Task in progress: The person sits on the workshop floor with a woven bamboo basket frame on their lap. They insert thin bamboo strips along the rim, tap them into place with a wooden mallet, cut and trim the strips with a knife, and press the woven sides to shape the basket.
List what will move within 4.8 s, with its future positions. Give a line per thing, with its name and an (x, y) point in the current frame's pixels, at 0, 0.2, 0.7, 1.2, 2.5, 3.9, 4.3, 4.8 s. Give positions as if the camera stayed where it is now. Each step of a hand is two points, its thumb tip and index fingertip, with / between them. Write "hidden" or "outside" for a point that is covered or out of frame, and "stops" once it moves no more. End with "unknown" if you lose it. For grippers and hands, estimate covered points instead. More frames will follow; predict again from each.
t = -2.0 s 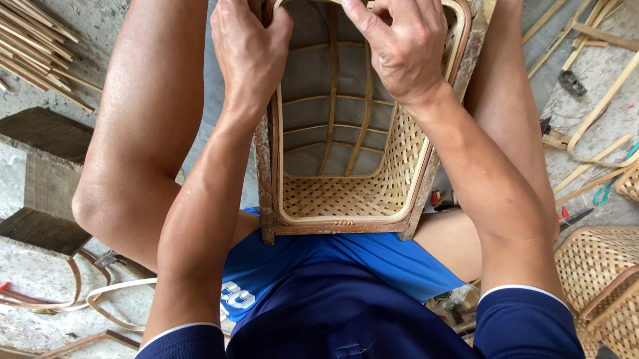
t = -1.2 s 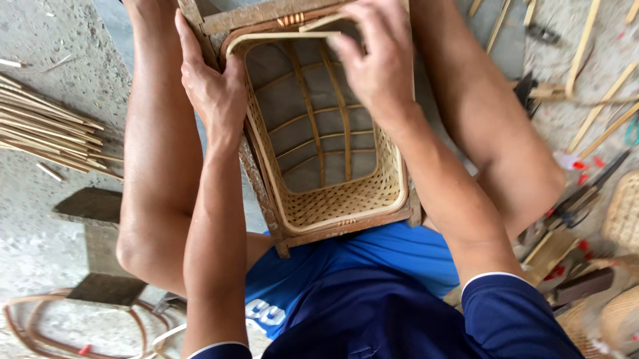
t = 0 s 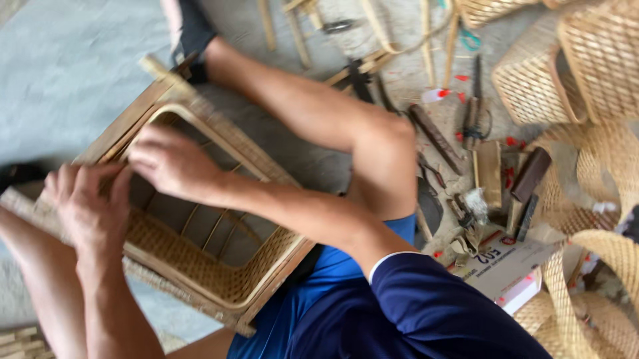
woven bamboo basket in a wooden frame: (190, 209) (194, 216) (156, 224) (185, 213) (200, 196) (220, 186) (219, 190) (192, 198)
pale bamboo rim strip: (270, 271) (266, 279) (236, 285) (253, 262) (268, 247) (272, 230) (273, 236) (264, 255)
metal pruning shears: hidden (410, 160) (410, 160) (396, 149) (192, 178) hidden hidden hidden
left hand: (123, 182)/(114, 181) (111, 189)/(101, 190) (74, 209)/(70, 207) (98, 182)/(90, 182) (136, 138)/(118, 141) (138, 134)/(125, 134) (138, 137)/(125, 139) (141, 152)/(127, 155)
right hand: (133, 165)/(136, 161) (145, 172)/(137, 151) (396, 172)/(410, 169) (372, 146)/(397, 134) (207, 177)/(219, 177) (103, 17)/(132, 21) (118, 53)/(133, 45) (120, 127)/(130, 133)

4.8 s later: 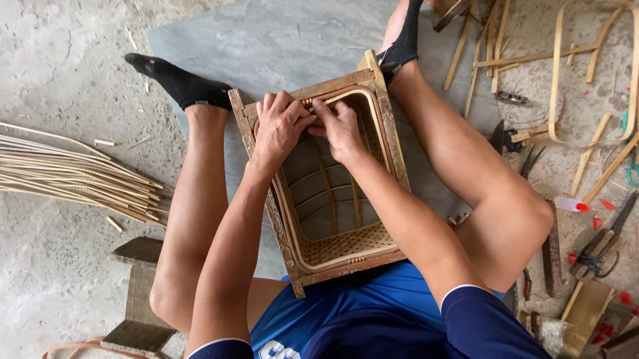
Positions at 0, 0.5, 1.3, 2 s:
left hand: (312, 118)/(302, 115) (311, 125)/(301, 121) (321, 127)/(306, 119) (322, 121)/(317, 107)
right hand: (314, 93)/(313, 100) (318, 109)/(319, 113) (316, 107)/(317, 115) (360, 110)/(361, 77)

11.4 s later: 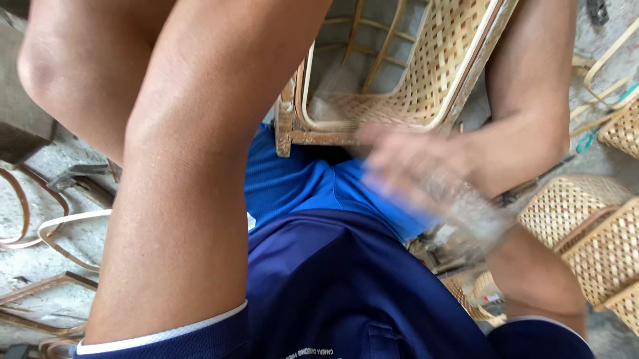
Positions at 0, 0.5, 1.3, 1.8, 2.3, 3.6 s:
pale bamboo rim strip: hidden hidden (345, 126) (299, 117) (277, 101) (359, 125)
metal pruning shears: hidden hidden hidden (484, 168) (468, 161) outside
flat dark wooden mallet stick: (454, 199) (495, 172) outside outside stops
right hand: (380, 167)/(375, 151) (455, 176)/(453, 158) (548, 19)/(565, 26) (580, 139)/(572, 142) (451, 158)/(449, 163) outside

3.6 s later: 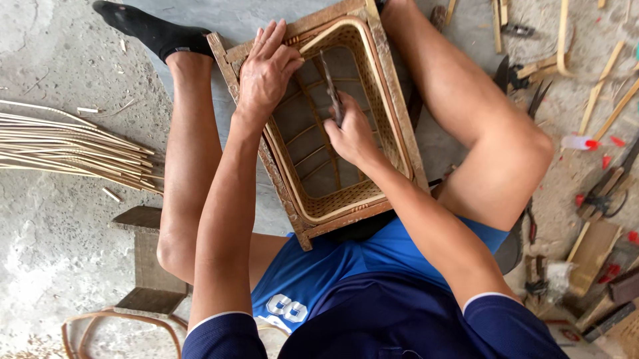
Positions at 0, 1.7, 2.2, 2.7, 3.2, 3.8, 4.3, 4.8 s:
woven bamboo basket in a wooden frame: (324, 125) (326, 129) (317, 134) (288, 138) (325, 134) (324, 127) (326, 123) (327, 119)
pale bamboo rim strip: (354, 204) (356, 212) (344, 222) (317, 224) (349, 213) (357, 209) stops
large iron scissors: (538, 100) (538, 100) (538, 100) (538, 100) (439, 98) (325, 96) (330, 86) (342, 78)
left hand: (304, 57)/(294, 50) (294, 64)/(292, 56) (269, 87)/(267, 80) (243, 91)/(243, 85) (275, 74)/(273, 69) (298, 59)/(293, 54) unknown
right hand: (327, 121)/(335, 97) (523, 79)/(531, 71) (515, 152)/(525, 149) (524, 176)/(553, 179) (540, 150)/(541, 151) (324, 109)/(329, 101) (320, 96)/(324, 80) (329, 94)/(331, 88)

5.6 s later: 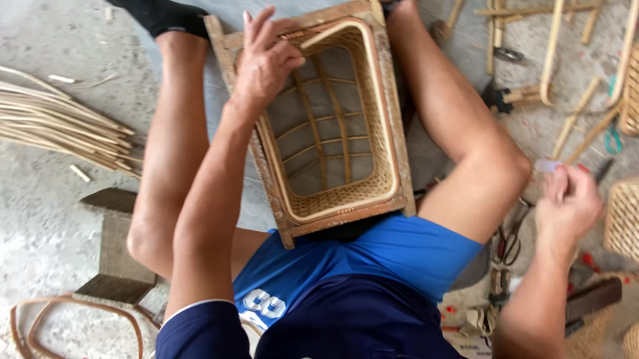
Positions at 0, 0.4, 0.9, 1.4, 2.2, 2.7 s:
woven bamboo basket in a wooden frame: (319, 125) (333, 117) (334, 113) (315, 127) (302, 127) (301, 127)
pale bamboo rim strip: (344, 207) (344, 201) (339, 203) (330, 211) stops
left hand: (304, 59)/(296, 55) (309, 50)/(306, 48) (319, 31)/(305, 31) (300, 57)/(293, 48) (290, 65)/(278, 61) (290, 70)/(282, 62)
right hand: (547, 174)/(547, 176) (279, 66)/(276, 62) (251, 43)/(249, 44) (306, 46)/(297, 51) (301, 53)/(298, 61) (300, 56)/(297, 62)

